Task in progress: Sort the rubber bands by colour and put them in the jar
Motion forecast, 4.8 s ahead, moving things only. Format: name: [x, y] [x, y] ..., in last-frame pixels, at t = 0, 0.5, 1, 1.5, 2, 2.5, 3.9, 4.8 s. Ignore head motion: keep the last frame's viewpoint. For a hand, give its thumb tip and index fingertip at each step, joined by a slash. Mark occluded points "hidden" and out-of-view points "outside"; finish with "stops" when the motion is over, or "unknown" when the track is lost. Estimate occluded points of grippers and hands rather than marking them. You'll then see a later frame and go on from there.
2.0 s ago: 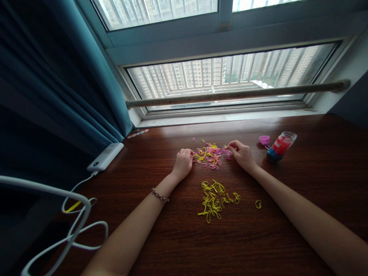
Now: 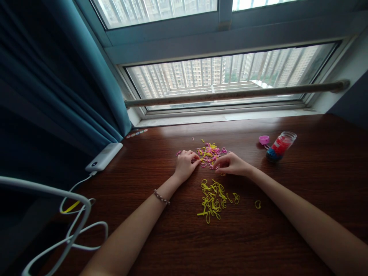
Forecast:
left hand: [201, 160]/[199, 161] [198, 157]/[197, 158] [200, 157]/[201, 158] [208, 168]/[211, 166] [201, 164]/[200, 164] [205, 170]/[203, 173] [202, 162]/[206, 159] [196, 158]/[200, 154]
right hand: [216, 173]/[213, 170] [215, 165]/[214, 164] [209, 177]/[208, 179] [222, 152]/[220, 152] [214, 163]/[211, 164] [220, 160]/[213, 161] [218, 157]/[216, 158] [221, 154]/[217, 150]

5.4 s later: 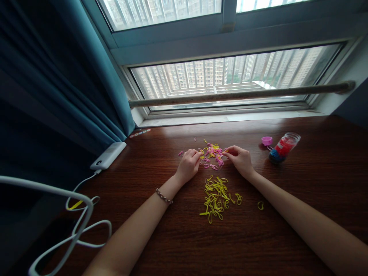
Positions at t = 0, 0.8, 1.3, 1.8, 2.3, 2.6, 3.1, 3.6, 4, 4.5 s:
yellow rubber band: [202, 156] [202, 156] [203, 157] [217, 180] hidden hidden hidden hidden hidden hidden
left hand: [200, 159]/[204, 155] [200, 159]/[203, 158] [202, 159]/[204, 158] [210, 165]/[210, 166] [200, 159]/[199, 160] [200, 157]/[201, 157] [203, 160]/[205, 158] [204, 161]/[206, 159] [209, 165]/[211, 164] [210, 166]/[212, 166]
right hand: [224, 152]/[225, 152] [225, 152]/[228, 153] [229, 149]/[226, 149] [224, 157]/[227, 166] [222, 158]/[219, 156] [221, 160]/[219, 160] [227, 153]/[224, 151] [228, 154]/[224, 153] [227, 155]/[225, 154] [224, 156]/[221, 156]

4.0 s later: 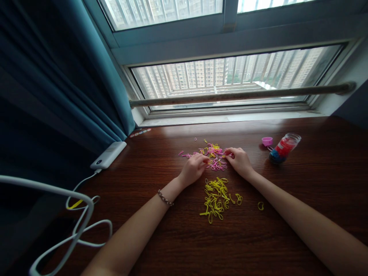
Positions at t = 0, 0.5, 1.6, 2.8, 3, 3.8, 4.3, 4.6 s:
yellow rubber band: hidden hidden [199, 154] [206, 160] [224, 183] hidden hidden hidden
yellow rubber band: hidden hidden hidden hidden [201, 149] [201, 150] [213, 164] [223, 183]
left hand: [209, 166]/[211, 164] [211, 166]/[212, 166] [199, 157]/[201, 154] [206, 160]/[205, 162] [220, 180]/[218, 181] [200, 157]/[202, 153] [211, 167]/[214, 166] [224, 186]/[223, 185]
right hand: [227, 155]/[225, 155] [224, 156]/[221, 156] [222, 159]/[220, 154] [219, 167]/[219, 177] [220, 158]/[215, 160] [225, 154]/[223, 153] [226, 151]/[225, 151] [227, 150]/[226, 151]

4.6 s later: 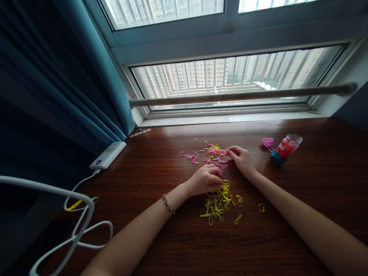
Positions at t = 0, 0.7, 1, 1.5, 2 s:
yellow rubber band: [227, 151] [219, 179] [222, 182] hidden hidden
left hand: [225, 187]/[223, 186] [211, 164]/[213, 159] [208, 160]/[210, 156] [205, 160]/[205, 160] [207, 160]/[207, 161]
right hand: [228, 150]/[227, 152] [225, 178]/[220, 178] [227, 180]/[221, 177] [224, 175]/[222, 176] [223, 181]/[222, 180]

